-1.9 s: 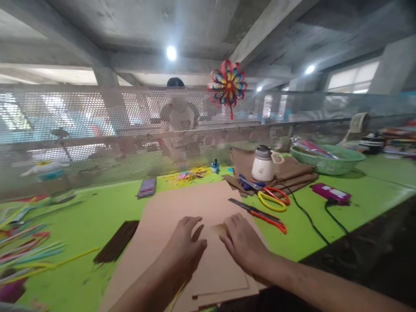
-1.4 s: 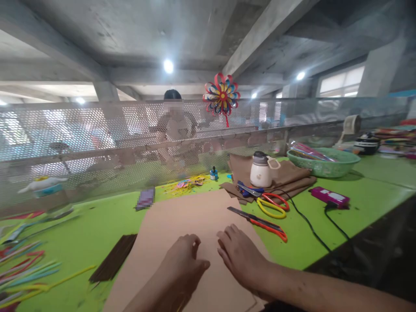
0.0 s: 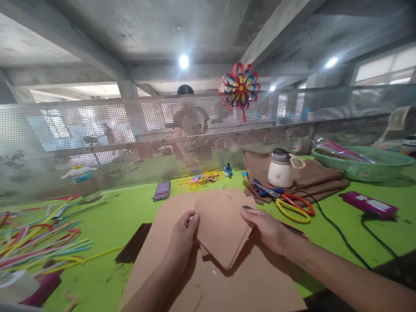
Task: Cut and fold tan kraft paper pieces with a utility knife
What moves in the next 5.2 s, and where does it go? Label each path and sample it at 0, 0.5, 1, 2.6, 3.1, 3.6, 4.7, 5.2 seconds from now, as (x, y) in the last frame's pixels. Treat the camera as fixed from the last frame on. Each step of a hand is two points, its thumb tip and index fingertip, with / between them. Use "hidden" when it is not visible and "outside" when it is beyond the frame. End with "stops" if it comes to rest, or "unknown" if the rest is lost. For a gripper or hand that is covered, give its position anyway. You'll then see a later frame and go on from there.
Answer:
small square kraft paper pieces: (224, 228) (242, 201) (249, 186) (211, 217) (234, 159) (234, 170) hidden hidden
small rectangular kraft paper piece: (208, 250) (204, 210) (209, 215) (205, 229) (233, 162) (234, 172) hidden hidden
left hand: (203, 216)/(204, 214) (193, 216)/(194, 217) (199, 221)/(196, 217) unknown
right hand: (239, 212)/(236, 221) (249, 194)/(248, 197) (260, 175)/(261, 179) (213, 233)/(202, 216) (233, 171)/(229, 163) (231, 179)/(233, 175) unknown

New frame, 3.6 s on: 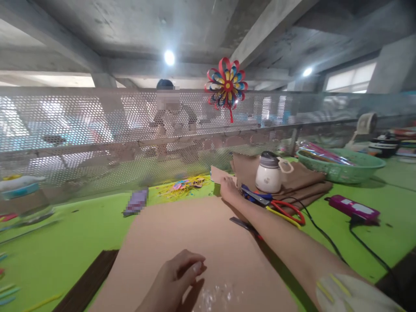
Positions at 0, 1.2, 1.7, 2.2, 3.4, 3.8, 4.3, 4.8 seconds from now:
large tan kraft paper sheet: (195, 250) (195, 250) (195, 250) (195, 250) (195, 250) (195, 250) (189, 294) (185, 311)
small square kraft paper pieces: (221, 176) hidden hidden (223, 186) hidden (244, 186) stops
small rectangular kraft paper piece: (221, 179) hidden hidden hidden hidden (225, 197) stops

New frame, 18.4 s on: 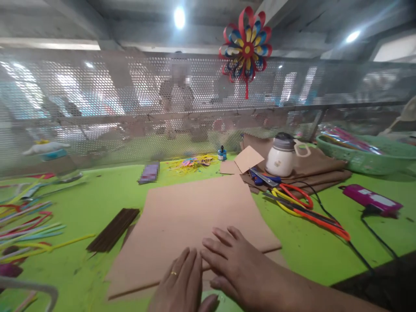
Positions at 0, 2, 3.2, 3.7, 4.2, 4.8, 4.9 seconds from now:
large tan kraft paper sheet: (195, 225) (200, 229) (194, 230) (195, 221) (207, 222) (196, 225) (198, 224)
left hand: (213, 299)/(202, 263) (211, 302)/(210, 257) unknown
right hand: (211, 285)/(200, 255) (215, 182)/(215, 179) (235, 249)/(229, 248) (234, 247)/(230, 247) (250, 179)/(240, 175) (236, 261)/(226, 237) (235, 262)/(226, 238)

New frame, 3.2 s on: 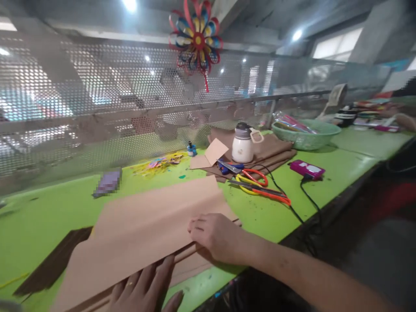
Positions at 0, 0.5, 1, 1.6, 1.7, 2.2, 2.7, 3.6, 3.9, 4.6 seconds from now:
large tan kraft paper sheet: (153, 238) (154, 228) (156, 228) (157, 231) (159, 230) (167, 229) (162, 229) (161, 230) (164, 231) (160, 231)
right hand: (198, 244)/(193, 244) (197, 243)/(193, 244) (200, 175)/(192, 172) (198, 255)/(191, 235) (198, 257)/(190, 236) (179, 294)/(170, 270) (178, 297)/(171, 264) (179, 293)/(172, 265) (181, 294)/(171, 268) (178, 281)/(174, 268)

